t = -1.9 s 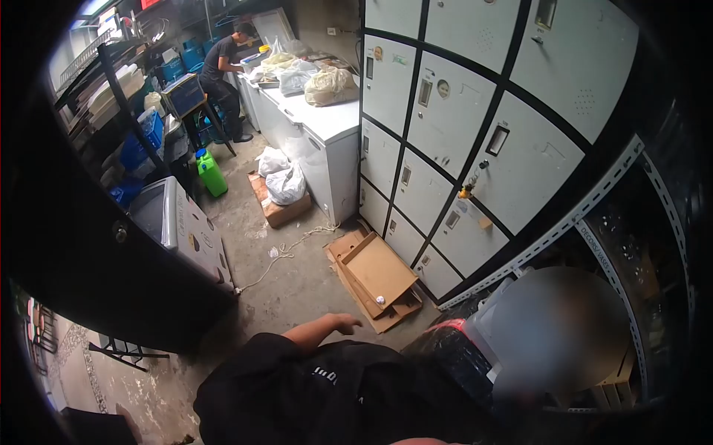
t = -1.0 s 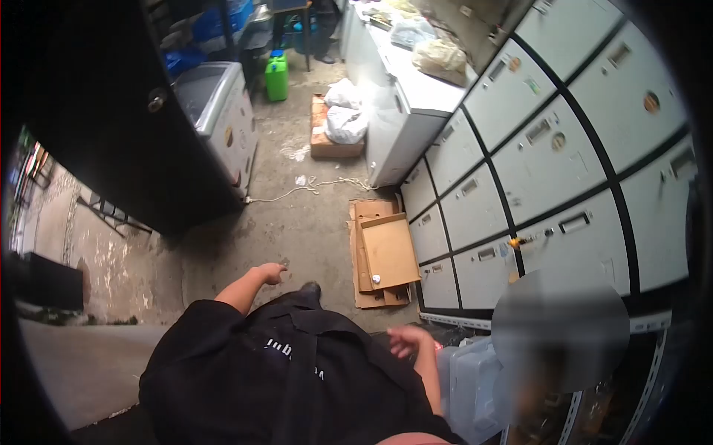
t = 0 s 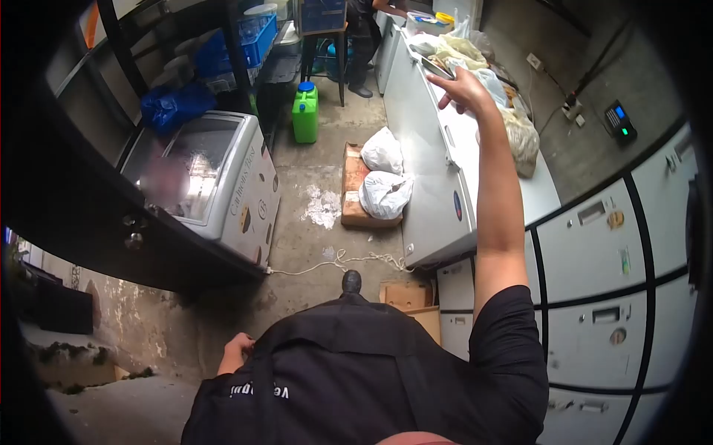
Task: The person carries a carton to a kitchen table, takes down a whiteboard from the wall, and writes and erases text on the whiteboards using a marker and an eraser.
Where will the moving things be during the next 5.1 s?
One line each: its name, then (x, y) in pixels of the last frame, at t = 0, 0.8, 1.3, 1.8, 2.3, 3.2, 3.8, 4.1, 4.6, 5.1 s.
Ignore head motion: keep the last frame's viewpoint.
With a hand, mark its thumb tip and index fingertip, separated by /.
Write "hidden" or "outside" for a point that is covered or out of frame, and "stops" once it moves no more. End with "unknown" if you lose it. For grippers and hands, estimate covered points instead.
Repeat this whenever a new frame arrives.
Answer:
blue and white cream carton: hidden hidden hidden hidden hidden (386, 2) (385, 17) (397, 16) stops
left hand: (255, 339)/(253, 334) (290, 219)/(284, 214) (276, 106)/(268, 100) (287, 99)/(282, 95) (322, 68)/(321, 67) (376, 17)/(375, 22) (387, 15)/(389, 19) (400, 16)/(402, 21) (388, 20)/(399, 17) (399, 18)/(402, 22)
right hand: (428, 78)/(448, 86) (374, 19)/(395, 16) (316, 48)/(310, 47) (338, 72)/(343, 77) (356, 41)/(355, 44) (379, 44)/(385, 52) (386, 39)/(393, 45) (395, 19)/(400, 24) (395, 17)/(403, 19) (402, 19)/(413, 22)

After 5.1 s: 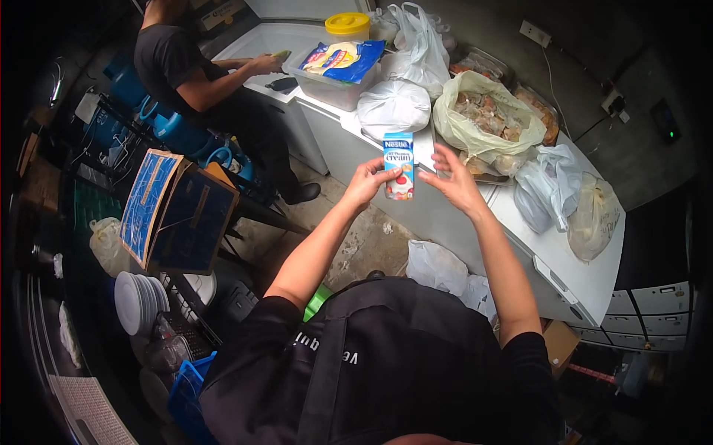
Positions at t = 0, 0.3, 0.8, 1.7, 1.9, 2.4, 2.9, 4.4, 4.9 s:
blue and white cream carton: (399, 166) (398, 163) (413, 164) (406, 169) (399, 174) (337, 180) (308, 173) (318, 177) (371, 188)
left hand: (400, 170)/(402, 166) (399, 165)/(402, 163) (415, 173)/(416, 168) (402, 166)/(395, 166) (396, 170)/(390, 170) (319, 179)/(332, 188) (287, 180)/(308, 187) (300, 180)/(316, 190) (360, 180)/(358, 187)
right hand: (421, 177)/(430, 151) (416, 195)/(422, 181) (415, 185)/(419, 175) (416, 190)/(427, 170) (411, 194)/(421, 173) (436, 254)/(440, 241) (464, 296)/(469, 297) (452, 286)/(455, 287) (385, 204)/(394, 177)

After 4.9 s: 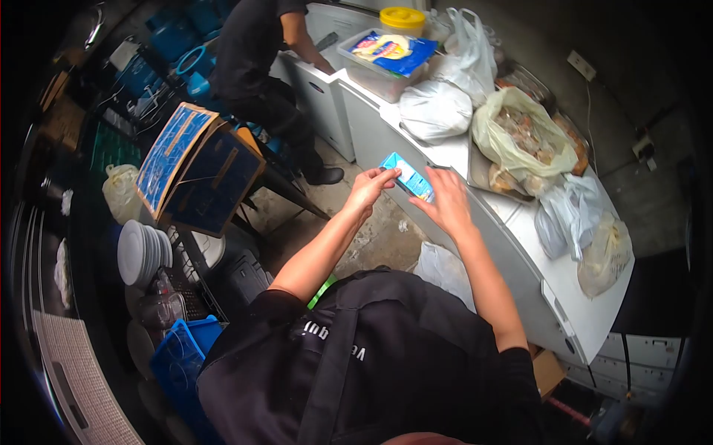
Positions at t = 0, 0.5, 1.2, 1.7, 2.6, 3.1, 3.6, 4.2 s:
blue and white cream carton: (408, 179) (442, 187) (442, 194) (449, 198) (546, 219) (546, 223) (579, 276) (586, 254)
left hand: (397, 170)/(393, 176) (425, 185)/(421, 178) (435, 196)/(434, 197) (423, 199)/(412, 187) (321, 263)/(312, 259) (313, 269)/(306, 265) (313, 262)/(307, 258) (363, 206)/(349, 219)
right hand: (418, 198)/(431, 173) (442, 190)/(440, 188) (451, 194)/(446, 189) (455, 200)/(454, 196) (536, 222)/(548, 226) (537, 225)/(546, 232) (571, 276)/(575, 284) (577, 253)/(586, 258)

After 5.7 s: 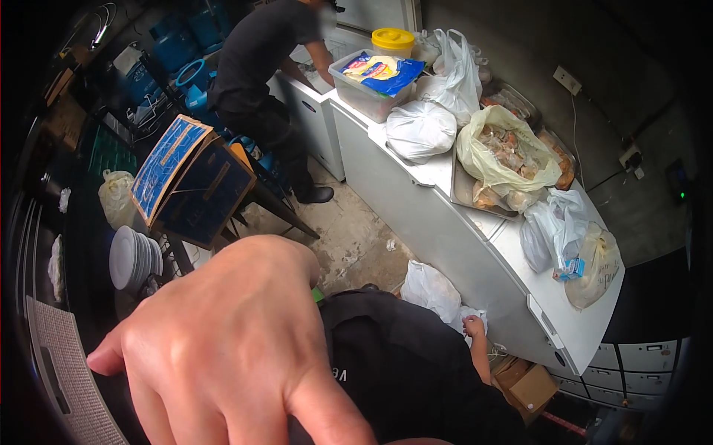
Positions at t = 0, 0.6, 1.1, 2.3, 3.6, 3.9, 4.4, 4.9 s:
blue and white cream carton: (569, 270) (569, 270) (569, 270) (569, 270) (591, 316) (587, 314) outside outside
left hand: (132, 425)/(188, 402) (168, 385)/(230, 396) (210, 280)/(273, 290) (367, 251)/(368, 246) (573, 277)/(575, 255) (573, 280)/(575, 256) (563, 424)/(566, 411) outside
right hand: (462, 320)/(466, 319) (506, 301)/(523, 299) (551, 281)/(569, 279) (457, 340)/(463, 337) outside outside outside outside

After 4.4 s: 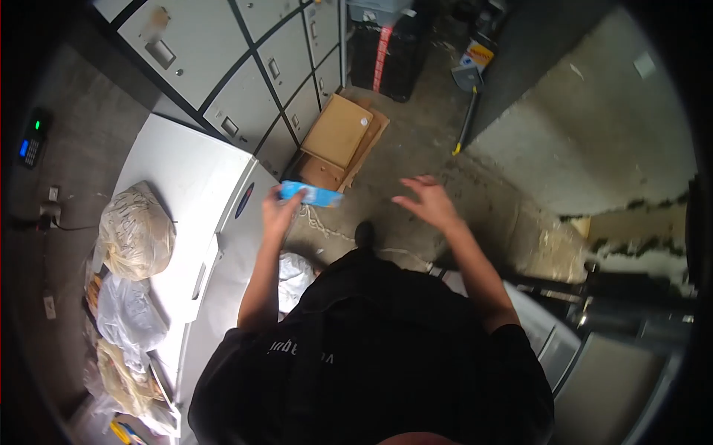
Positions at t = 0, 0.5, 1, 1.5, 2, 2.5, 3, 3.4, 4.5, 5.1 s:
blue and white cream carton: (311, 196) (402, 96) (469, 39) (465, 10) outside outside outside outside outside outside
left hand: (301, 193)/(284, 190) (401, 87)/(390, 82) (470, 38)/(463, 31) (465, 13)/(463, 6) outside outside outside outside outside outside
right hand: (400, 204)/(407, 184) (406, 103)/(407, 97) (482, 44)/(477, 43) (472, 13)/(468, 8) outside outside outside outside outside outside

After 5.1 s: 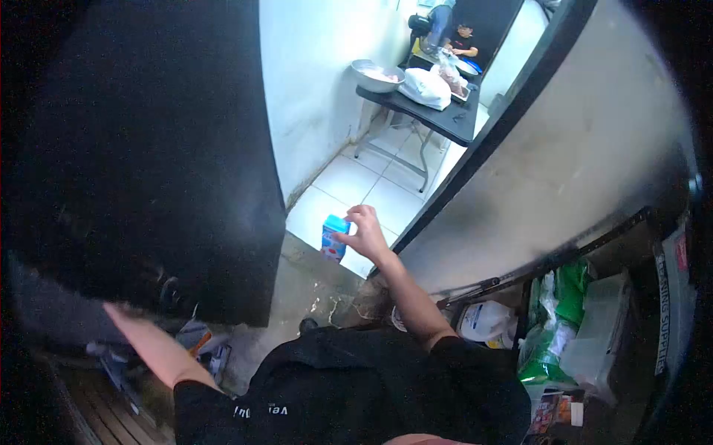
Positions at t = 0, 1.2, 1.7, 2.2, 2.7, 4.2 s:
blue and white cream carton: (335, 238) (400, 93) (452, 96) (510, 120) (509, 131) (499, 100)
left hand: (142, 245)/(157, 247) (312, 142)/(309, 147) (446, 95)/(455, 93) (505, 127)/(509, 125) (511, 132)/(506, 130) (499, 100)/(498, 104)
right hand: (337, 233)/(347, 220) (403, 90)/(409, 90) (451, 104)/(457, 104) (509, 128)/(515, 128) (539, 156)/(540, 160) (528, 130)/(530, 134)

